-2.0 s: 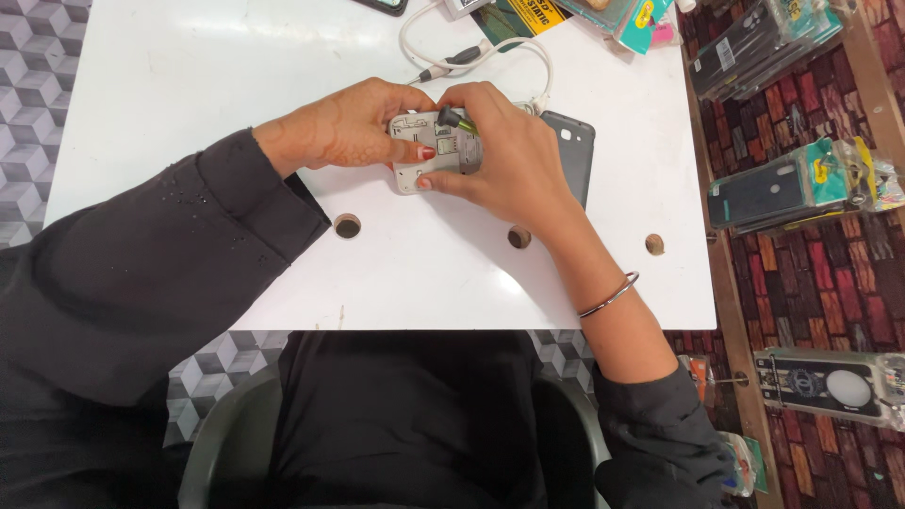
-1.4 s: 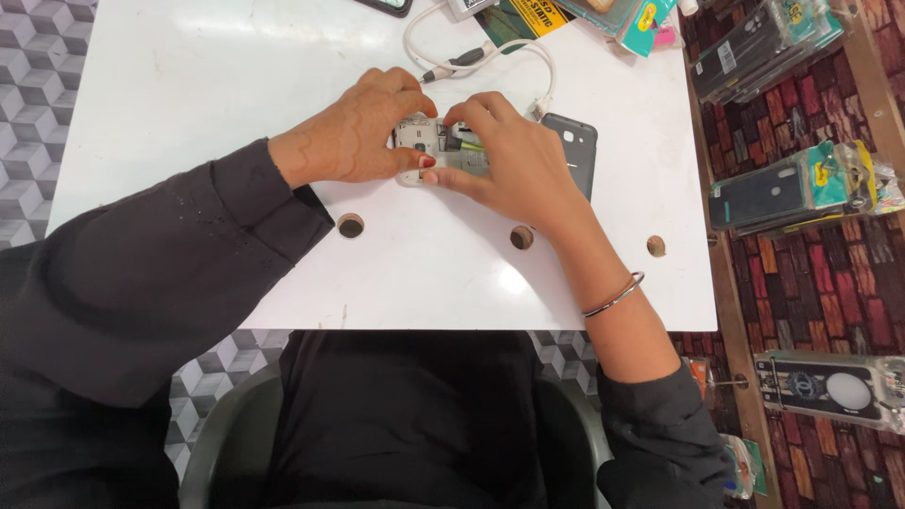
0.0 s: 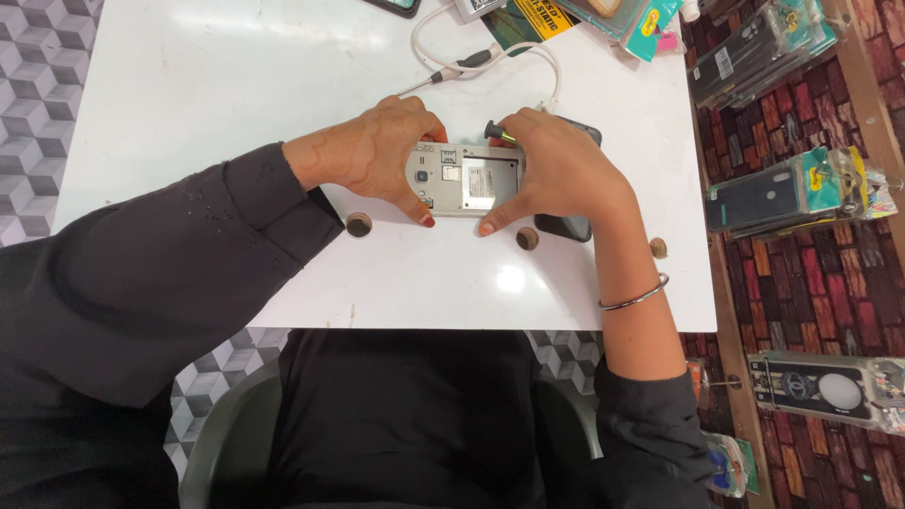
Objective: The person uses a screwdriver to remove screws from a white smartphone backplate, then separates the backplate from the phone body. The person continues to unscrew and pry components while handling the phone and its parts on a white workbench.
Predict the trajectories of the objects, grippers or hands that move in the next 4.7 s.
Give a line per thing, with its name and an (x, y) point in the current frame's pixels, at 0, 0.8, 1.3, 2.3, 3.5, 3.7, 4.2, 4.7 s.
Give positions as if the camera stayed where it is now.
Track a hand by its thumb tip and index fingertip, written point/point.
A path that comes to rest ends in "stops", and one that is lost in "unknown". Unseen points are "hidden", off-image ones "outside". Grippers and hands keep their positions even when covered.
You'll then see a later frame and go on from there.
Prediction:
white smartphone with exposed back: (465, 180) (462, 171) (471, 158) (470, 157) (463, 157) (458, 153) (455, 148) (404, 146)
green and black precision screwdriver: (509, 139) (516, 130) (524, 117) (523, 113) (518, 122) (516, 119) (529, 119) (602, 72)
left hand: (424, 229)/(434, 149) (440, 158)/(449, 111) (413, 191)/(453, 129) (420, 183)/(454, 121) (413, 182)/(452, 119) (416, 178)/(453, 106) (423, 167)/(432, 93) (435, 98)/(424, 50)
right hand: (488, 238)/(509, 144) (476, 198)/(505, 131) (488, 151)/(513, 126) (485, 147)/(510, 121) (484, 144)/(505, 123) (487, 135)/(506, 121) (486, 135)/(513, 129) (606, 48)/(582, 60)

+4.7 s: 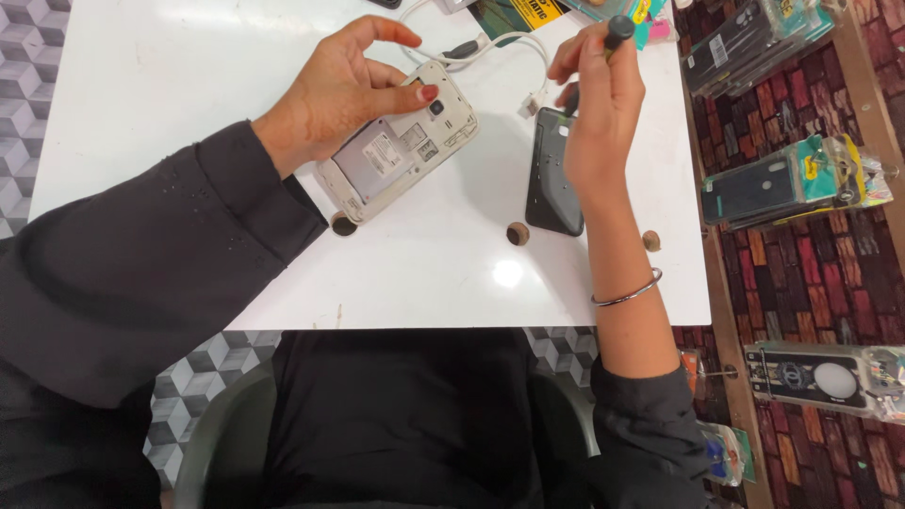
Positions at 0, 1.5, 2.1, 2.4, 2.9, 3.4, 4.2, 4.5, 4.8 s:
white smartphone with exposed back: (396, 144) (412, 158) stops
green and black precision screwdriver: (594, 68) (514, 121) (494, 139) (493, 139) (493, 139) (492, 139) (498, 141) (511, 101) (546, 71)
left hand: (427, 95)/(415, 47) (412, 199)/(454, 125) (409, 199)/(451, 136) (408, 202)/(449, 131) (408, 199)/(449, 133) (408, 200)/(449, 133) (408, 199)/(448, 134) (409, 200)/(457, 140) (413, 197)/(467, 167)
right hand: (597, 43)/(574, 56) (505, 138)/(505, 133) (479, 157)/(480, 147) (479, 155)/(479, 147) (482, 153)/(482, 142) (479, 153)/(481, 140) (483, 155)/(484, 143) (498, 128)/(490, 95) (514, 98)/(590, 1)

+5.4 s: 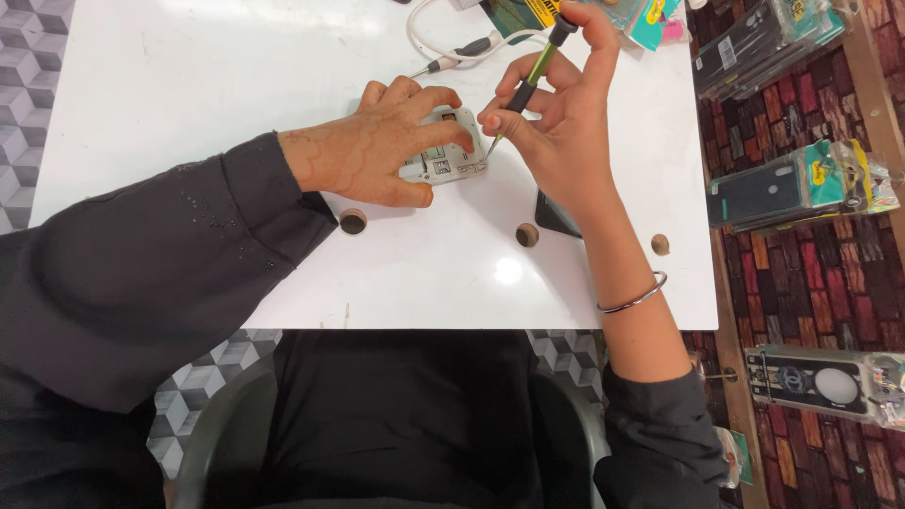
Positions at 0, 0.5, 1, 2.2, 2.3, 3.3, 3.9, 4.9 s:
green and black precision screwdriver: (529, 85) (522, 87) (510, 100) (514, 108) (515, 108) (509, 112) (520, 117) (538, 128)
left hand: (415, 199)/(462, 158) (416, 198)/(463, 157) (415, 197)/(462, 155) (426, 178)/(456, 150) (427, 179)/(455, 151) (426, 185)/(450, 158) (426, 183)/(450, 158) (386, 207)/(397, 120)
right hand: (478, 117)/(561, 23) (476, 122)/(551, 31) (507, 110)/(537, 52) (500, 113)/(554, 62) (518, 114)/(560, 73) (509, 104)/(544, 69) (496, 130)/(560, 74) (530, 135)/(579, 90)

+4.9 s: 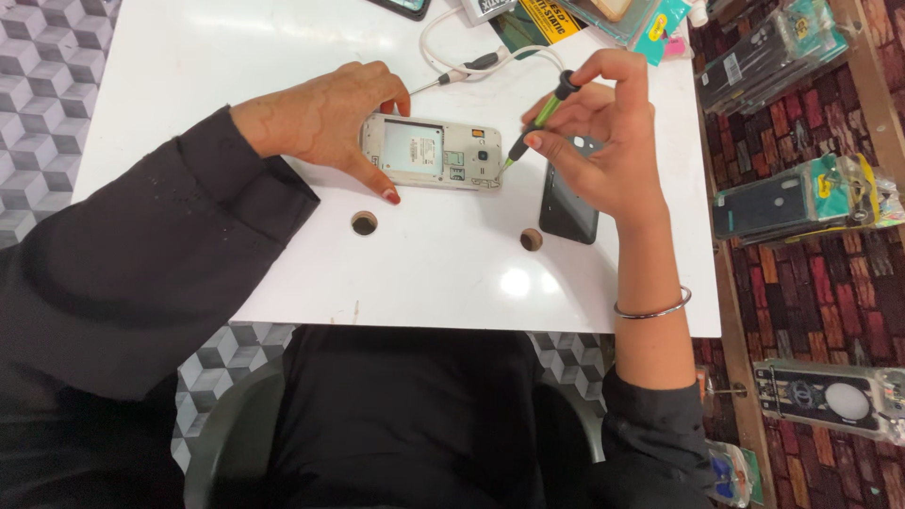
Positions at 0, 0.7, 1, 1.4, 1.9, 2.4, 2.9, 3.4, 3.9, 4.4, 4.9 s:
white smartphone with exposed back: (431, 153) (439, 150) (442, 154) (447, 163) stops
green and black precision screwdriver: (539, 122) (546, 138) (549, 140) (554, 142) (553, 144) (555, 140) (560, 137) (607, 108) (624, 112) (605, 141) (596, 143)
left hand: (387, 204)/(398, 116) (374, 192)/(405, 119) (380, 198)/(406, 126) (383, 211)/(411, 139) (383, 214)/(408, 134) stops
right hand: (531, 129)/(580, 82) (543, 150)/(590, 105) (539, 150)/(596, 102) (546, 148)/(597, 106) (540, 152)/(593, 100) (542, 149)/(598, 95) (536, 152)/(604, 86) (591, 111)/(653, 83) (594, 114)/(632, 75) (576, 172)/(593, 146) (590, 165)/(588, 150)

